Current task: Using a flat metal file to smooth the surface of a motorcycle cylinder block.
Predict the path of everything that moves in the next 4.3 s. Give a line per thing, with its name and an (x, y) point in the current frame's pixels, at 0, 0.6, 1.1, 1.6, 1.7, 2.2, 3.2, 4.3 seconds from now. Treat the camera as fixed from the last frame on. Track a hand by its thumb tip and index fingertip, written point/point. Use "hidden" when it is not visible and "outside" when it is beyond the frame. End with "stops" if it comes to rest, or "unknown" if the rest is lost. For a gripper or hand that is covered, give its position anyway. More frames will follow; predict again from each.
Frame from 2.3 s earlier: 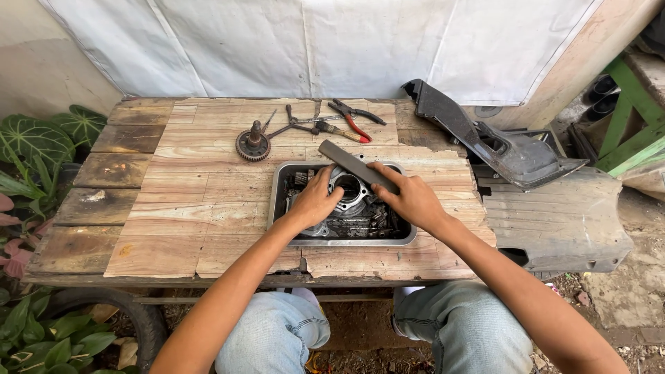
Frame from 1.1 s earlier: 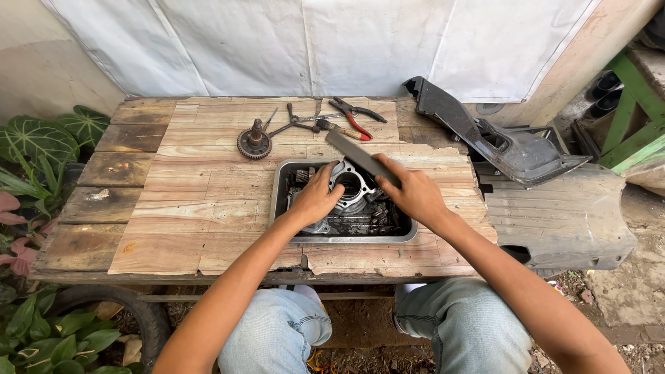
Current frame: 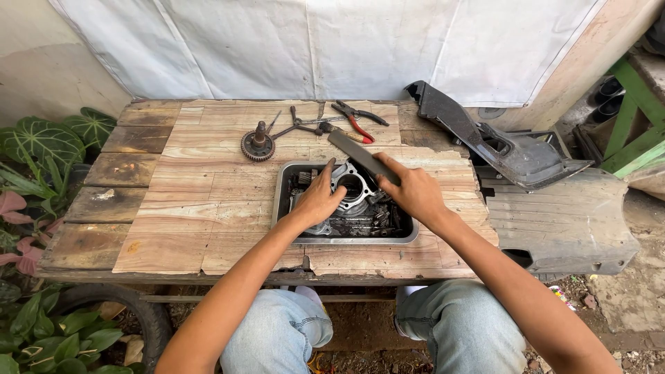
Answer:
left hand: (342, 188)/(332, 161) (342, 189)/(337, 166) (342, 188)/(335, 166) (342, 189)/(336, 165) (340, 190)/(336, 165) (349, 190)/(354, 181) (358, 209)/(357, 191) (359, 205)/(356, 194)

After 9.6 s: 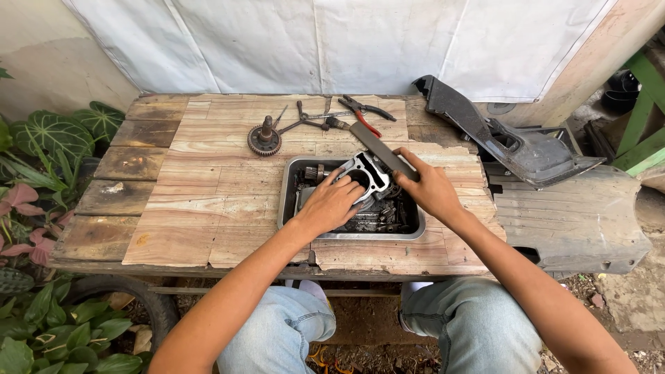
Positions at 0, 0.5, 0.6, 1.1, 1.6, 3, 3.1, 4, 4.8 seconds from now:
flat grey metal file: (383, 152) (384, 149) (373, 159) (374, 158) (376, 157) (373, 157) (376, 150) (372, 163) (376, 157)
right hand: (390, 175)/(393, 147) (393, 174)/(393, 146) (385, 182)/(383, 156) (382, 182)/(383, 156) (386, 179)/(386, 154) (382, 180)/(382, 155) (388, 175)/(389, 147) (388, 189)/(386, 160) (390, 179)/(388, 152)

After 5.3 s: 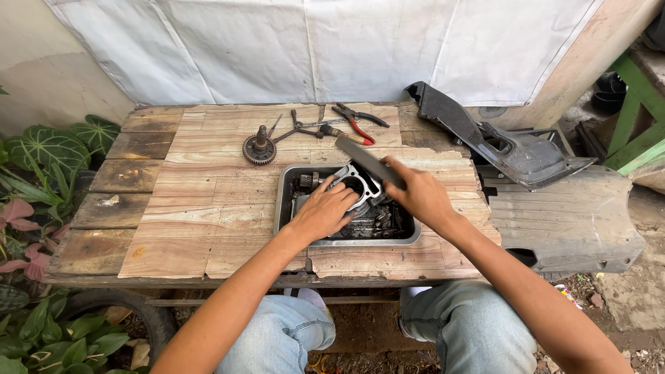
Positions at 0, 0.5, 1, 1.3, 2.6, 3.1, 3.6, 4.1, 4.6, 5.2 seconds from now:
flat grey metal file: (370, 163) (371, 163) (380, 152) (376, 155) (372, 159) (378, 154) (375, 153) (371, 154) (368, 159) (365, 165)

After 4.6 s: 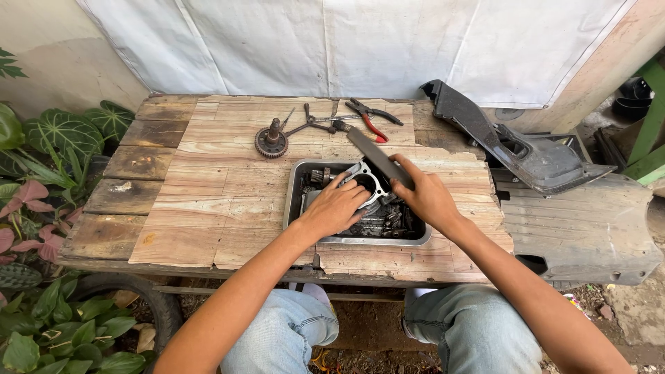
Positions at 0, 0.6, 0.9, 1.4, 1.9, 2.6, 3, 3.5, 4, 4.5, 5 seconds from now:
flat grey metal file: (380, 158) (377, 164) (385, 157) (391, 156) (397, 164) (397, 174) (391, 171) (386, 177) (390, 174) stops
right hand: (386, 183)/(386, 153) (389, 189)/(388, 158) (393, 182)/(394, 151) (399, 181)/(399, 152) (411, 190)/(409, 167) (404, 199)/(403, 174) (398, 196)/(397, 169) (397, 203)/(392, 178) (398, 201)/(395, 177) (397, 203)/(395, 175) (400, 198)/(399, 170)

